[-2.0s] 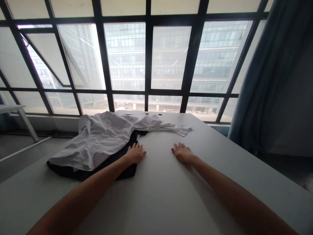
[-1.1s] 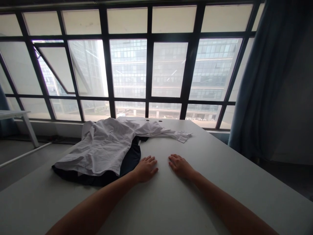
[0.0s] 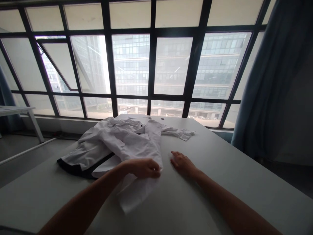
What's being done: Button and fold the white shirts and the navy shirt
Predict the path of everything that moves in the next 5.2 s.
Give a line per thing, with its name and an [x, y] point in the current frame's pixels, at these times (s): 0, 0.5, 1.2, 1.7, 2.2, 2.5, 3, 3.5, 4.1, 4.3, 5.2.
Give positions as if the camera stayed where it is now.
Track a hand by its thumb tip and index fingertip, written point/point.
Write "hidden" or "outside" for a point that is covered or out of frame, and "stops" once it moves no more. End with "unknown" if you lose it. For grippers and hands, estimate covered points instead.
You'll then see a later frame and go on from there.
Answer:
white button-up shirt: [130, 150] [135, 156] [161, 166] [159, 168] [160, 172] [161, 171] [162, 170] [159, 161] [157, 156] [161, 151] [158, 169]
left hand: [158, 175]/[155, 178] [157, 197]/[150, 193] [145, 178]/[146, 171] [137, 173]/[138, 171] [116, 177]/[120, 175] [140, 173]/[137, 176] [127, 208]/[130, 205] [128, 148]/[126, 150] [124, 148]/[117, 151] [125, 144]/[120, 147] [134, 191]/[137, 184]
right hand: [172, 161]/[171, 153] [163, 150]/[159, 148] [208, 150]/[208, 147] [184, 148]/[185, 147] [182, 160]/[180, 154] [183, 159]/[182, 158] [200, 229]/[184, 198] [184, 184]/[181, 176] [193, 151]/[191, 154] [205, 139]/[200, 142] [189, 188]/[187, 181]

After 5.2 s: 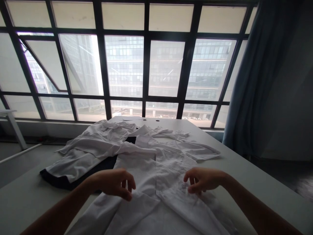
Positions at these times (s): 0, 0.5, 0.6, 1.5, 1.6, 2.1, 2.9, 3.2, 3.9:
white button-up shirt: [156, 175] [157, 177] [157, 175] [162, 177] [161, 177] [160, 177] [158, 172] [159, 168] [159, 172]
left hand: [130, 202]/[133, 193] [142, 222]/[139, 220] [136, 206]/[135, 214] [132, 198]/[130, 199] [134, 187]/[131, 189] [119, 161]/[117, 159] [121, 138]/[119, 139] [123, 138]/[121, 139] [140, 149]/[132, 155]
right hand: [188, 193]/[185, 186] [213, 200]/[190, 202] [190, 182]/[181, 184] [189, 180]/[182, 162] [191, 181]/[183, 162] [187, 157]/[186, 157] [186, 158]/[188, 152] [187, 153]/[188, 153] [178, 158]/[186, 161]

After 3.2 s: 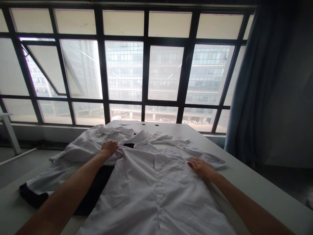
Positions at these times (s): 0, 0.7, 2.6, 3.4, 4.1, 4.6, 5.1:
white button-up shirt: [156, 181] [156, 187] [152, 181] [155, 194] [158, 188] stops
left hand: [118, 146]/[116, 147] [136, 158]/[127, 165] [145, 178]/[141, 167] [150, 195]/[148, 194] [151, 171]/[152, 171] [155, 170]/[155, 173] [157, 170]/[153, 174]
right hand: [188, 163]/[189, 163] [177, 169]/[187, 173] [205, 158]/[211, 160] [174, 184]/[169, 170] [154, 174]/[160, 175] [157, 172]/[159, 174] [159, 170]/[159, 172]

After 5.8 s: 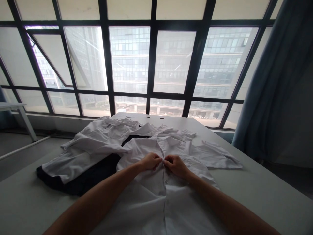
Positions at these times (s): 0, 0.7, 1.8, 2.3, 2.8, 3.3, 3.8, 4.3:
white button-up shirt: [164, 180] [163, 180] [164, 180] [163, 179] [163, 175] [163, 173] [163, 175] [164, 177]
left hand: [161, 160]/[158, 164] [163, 158]/[161, 164] [164, 159]/[162, 164] [163, 163]/[166, 161] [160, 153]/[160, 155] [159, 151]/[160, 152] [165, 147]/[162, 152] [164, 147]/[160, 152]
right hand: [165, 162]/[164, 165] [164, 162]/[164, 165] [164, 160]/[165, 164] [164, 153]/[165, 155] [161, 149]/[163, 150] [162, 148]/[162, 151] stops

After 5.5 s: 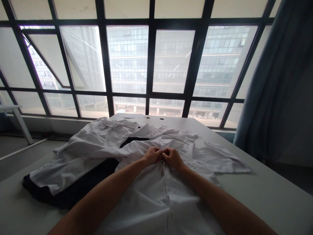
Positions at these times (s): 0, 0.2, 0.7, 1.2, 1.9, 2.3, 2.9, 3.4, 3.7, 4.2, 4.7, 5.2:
right hand: [163, 154]/[162, 155] [164, 153]/[163, 156] [163, 156]/[164, 158] [163, 150]/[167, 155] [173, 148]/[170, 145] [170, 148]/[171, 149] [174, 144]/[175, 150] [179, 147]/[177, 146] [175, 145]/[178, 150] [174, 142]/[175, 146] [171, 143]/[171, 146] [175, 140]/[176, 144]

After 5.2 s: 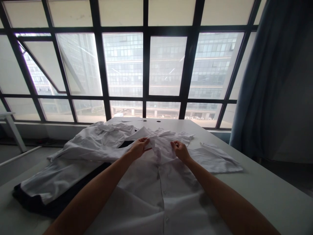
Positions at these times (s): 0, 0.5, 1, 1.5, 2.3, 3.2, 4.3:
left hand: [151, 139]/[150, 140] [151, 153]/[158, 142] [159, 150]/[158, 147] [156, 142]/[148, 151] unknown
right hand: [170, 142]/[171, 146] [171, 146]/[167, 143] [165, 145]/[162, 146] [163, 151]/[173, 155] [167, 143]/[168, 147] [158, 147]/[161, 150] [158, 155]/[160, 158]

